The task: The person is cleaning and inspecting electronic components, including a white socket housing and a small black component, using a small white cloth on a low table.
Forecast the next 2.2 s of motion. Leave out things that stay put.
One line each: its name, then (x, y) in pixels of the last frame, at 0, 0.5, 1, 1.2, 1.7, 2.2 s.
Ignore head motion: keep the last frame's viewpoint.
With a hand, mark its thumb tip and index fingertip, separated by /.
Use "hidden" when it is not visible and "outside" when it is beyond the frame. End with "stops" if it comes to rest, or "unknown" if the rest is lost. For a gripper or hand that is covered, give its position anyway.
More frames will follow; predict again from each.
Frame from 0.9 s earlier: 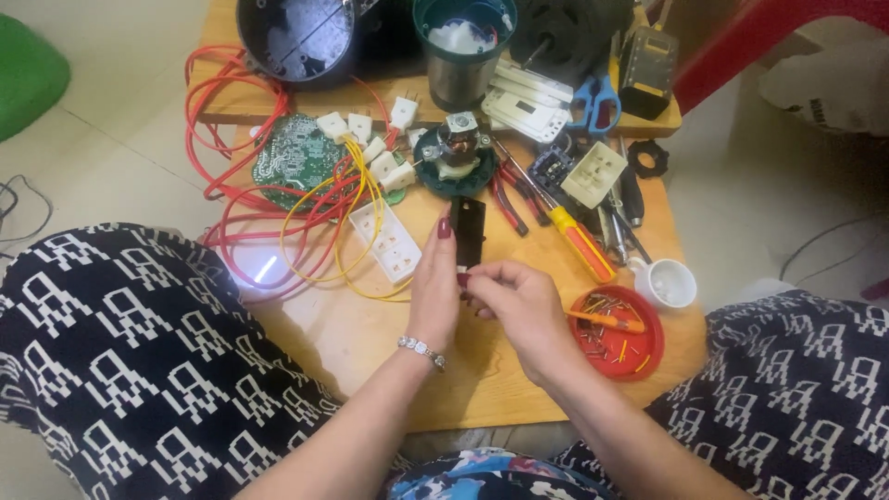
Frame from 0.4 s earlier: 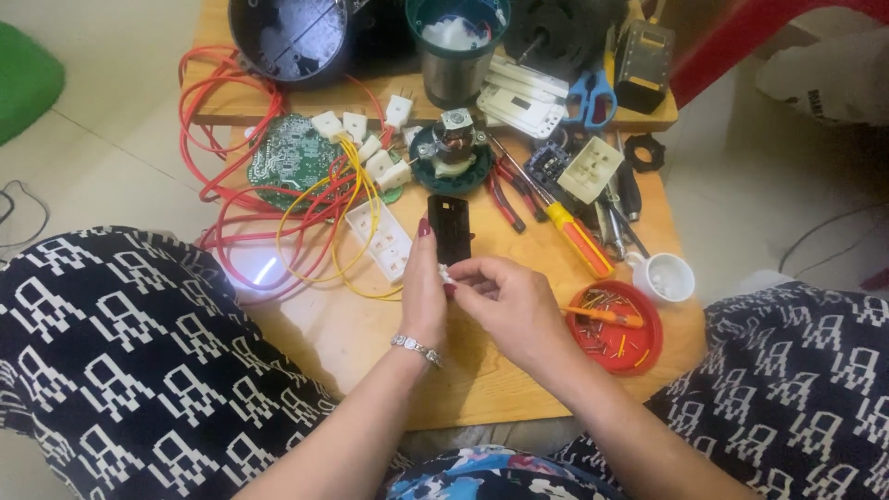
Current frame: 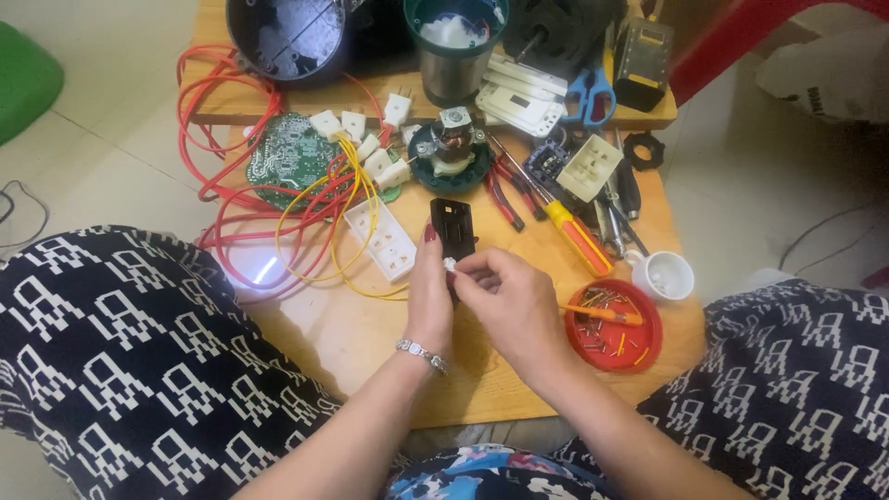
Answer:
black rectangular plastic component: (453, 239) (453, 238) (465, 242) stops
small white cloth: (450, 264) (463, 270) (472, 272) stops
left hand: (431, 221)/(433, 212) (443, 221)/(431, 196) (458, 226)/(449, 198) (463, 229)/(457, 202) (465, 232)/(460, 208) (461, 230)/(456, 202)
right hand: (453, 280)/(456, 274) (462, 282)/(461, 283) (477, 286)/(483, 276) (487, 279)/(489, 269) (487, 278)/(485, 267) (481, 285)/(482, 274)

